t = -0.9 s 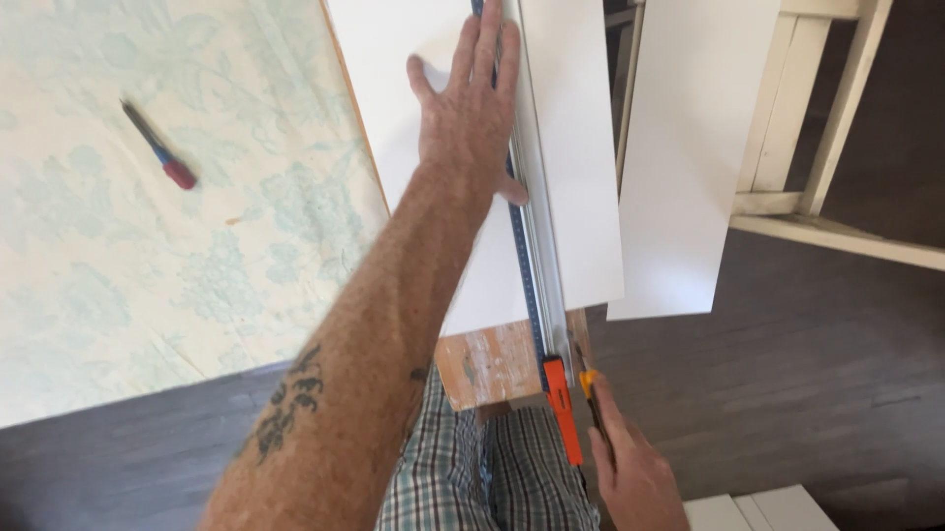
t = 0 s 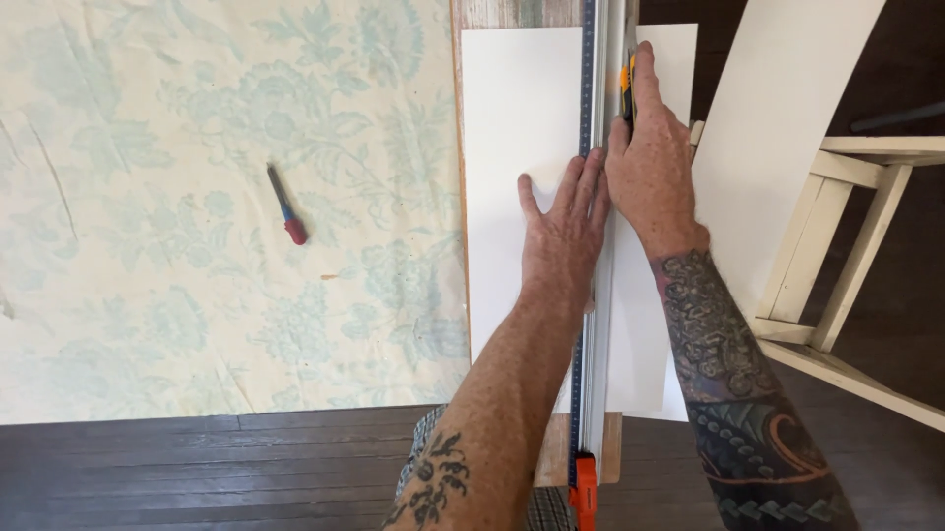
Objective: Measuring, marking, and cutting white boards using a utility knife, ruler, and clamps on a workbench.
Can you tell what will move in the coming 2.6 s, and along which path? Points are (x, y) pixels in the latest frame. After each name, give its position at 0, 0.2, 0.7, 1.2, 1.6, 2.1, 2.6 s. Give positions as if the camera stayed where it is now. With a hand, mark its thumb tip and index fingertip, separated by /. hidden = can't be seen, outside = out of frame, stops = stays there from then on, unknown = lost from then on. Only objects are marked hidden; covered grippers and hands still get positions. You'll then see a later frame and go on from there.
yellow and black utility knife: (628, 80) (627, 79) (622, 121) (618, 196) (614, 255) (611, 322) (606, 387)
left hand: (575, 304)/(608, 178) (579, 307)/(609, 176) (577, 286)/(613, 173) (585, 276)/(607, 169) (584, 291)/(605, 167) (581, 314)/(604, 166) (577, 313)/(602, 166)
right hand: (625, 119)/(646, 42) (620, 119)/(642, 43) (618, 164)/(633, 91) (609, 235)/(631, 171) (607, 291)/(627, 231) (600, 357)/(620, 302) (598, 427)/(611, 368)

